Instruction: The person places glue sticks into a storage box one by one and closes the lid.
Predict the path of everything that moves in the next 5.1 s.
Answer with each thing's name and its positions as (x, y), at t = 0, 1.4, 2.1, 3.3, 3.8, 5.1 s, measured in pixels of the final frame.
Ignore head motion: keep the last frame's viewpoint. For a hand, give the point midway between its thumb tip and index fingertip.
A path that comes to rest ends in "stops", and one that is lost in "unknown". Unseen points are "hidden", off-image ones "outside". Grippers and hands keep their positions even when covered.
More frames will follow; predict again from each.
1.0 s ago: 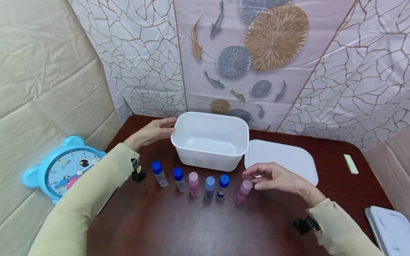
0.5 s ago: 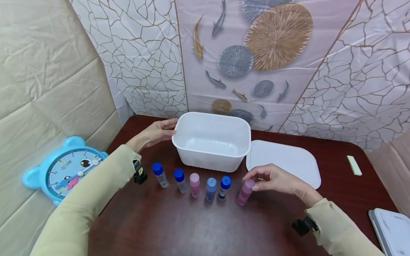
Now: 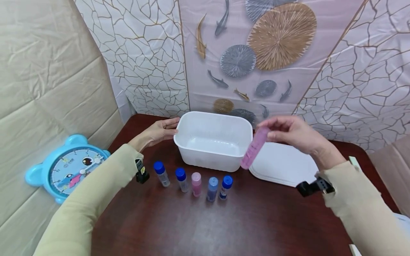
pink glue stick: (254, 148) (194, 133) (194, 133) (193, 129) stops
clear glue stick with blue cap: (226, 187) (226, 187) (226, 187) (226, 187) (231, 185) (196, 137)
right hand: (265, 133) (198, 123) (200, 120) (231, 179) (238, 172) (201, 130)

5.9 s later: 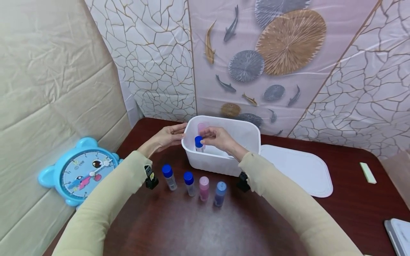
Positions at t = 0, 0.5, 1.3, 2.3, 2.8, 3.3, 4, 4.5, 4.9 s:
light blue glue stick: (220, 194) (220, 194) (221, 193) (225, 130) (219, 139) stops
right hand: (205, 137) (223, 155) (224, 184) (235, 115) (223, 125) (222, 128) (218, 138) (208, 177) (207, 181)

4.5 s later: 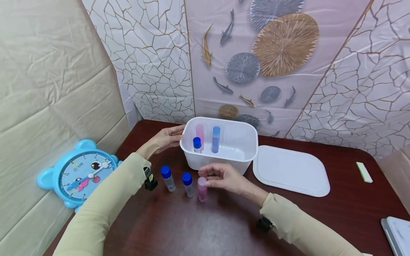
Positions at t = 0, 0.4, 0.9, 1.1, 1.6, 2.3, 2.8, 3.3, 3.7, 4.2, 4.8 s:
pink glue stick: (202, 189) (202, 189) (210, 170) (215, 149) (216, 138) (212, 146) stops
clear glue stick with blue cap: (188, 185) (188, 185) (188, 185) (188, 185) (188, 185) (188, 185) (188, 185) (188, 185) (188, 185) (202, 170) (234, 132)
right hand: (206, 177) (205, 181) (216, 155) (222, 137) (223, 126) (215, 140) (215, 133) (191, 171) (189, 177) (207, 155) (242, 121)

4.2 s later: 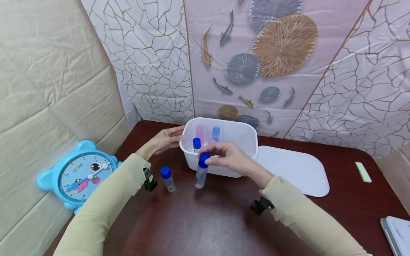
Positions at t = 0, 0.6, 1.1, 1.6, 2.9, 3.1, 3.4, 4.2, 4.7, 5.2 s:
clear glue stick with blue cap: (202, 171) (234, 133) (231, 142) (232, 143) (235, 140) stops
clear glue stick with blue cap: (168, 179) (168, 179) (168, 179) (168, 179) (168, 179) (168, 179) (174, 181) (229, 138) (227, 148) (228, 149)
right hand: (206, 156) (241, 121) (235, 132) (236, 134) (169, 170) (169, 172) (175, 170) (236, 126) (231, 143) (231, 146)

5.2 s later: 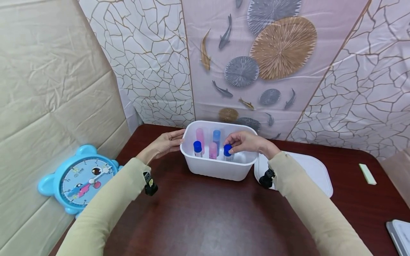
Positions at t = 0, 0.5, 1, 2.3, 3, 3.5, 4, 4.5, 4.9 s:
white plastic lid: (297, 173) (297, 173) (297, 173) (295, 173) (310, 171) (325, 141) (304, 145) (290, 135) (279, 133)
right hand: (231, 149) (233, 149) (264, 129) (335, 177) (348, 165) (377, 137) (354, 137) (344, 133) (330, 132)

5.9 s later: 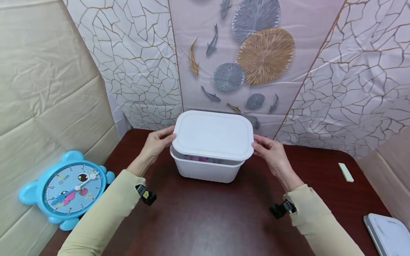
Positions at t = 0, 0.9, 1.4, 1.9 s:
white plastic lid: (213, 135) (209, 143) (209, 145) (219, 147)
white plastic storage box: (208, 162) (208, 162) (208, 162) (221, 168)
left hand: (180, 131) (178, 140) (179, 142) (187, 144)
right hand: (256, 139) (248, 146) (250, 149) (260, 152)

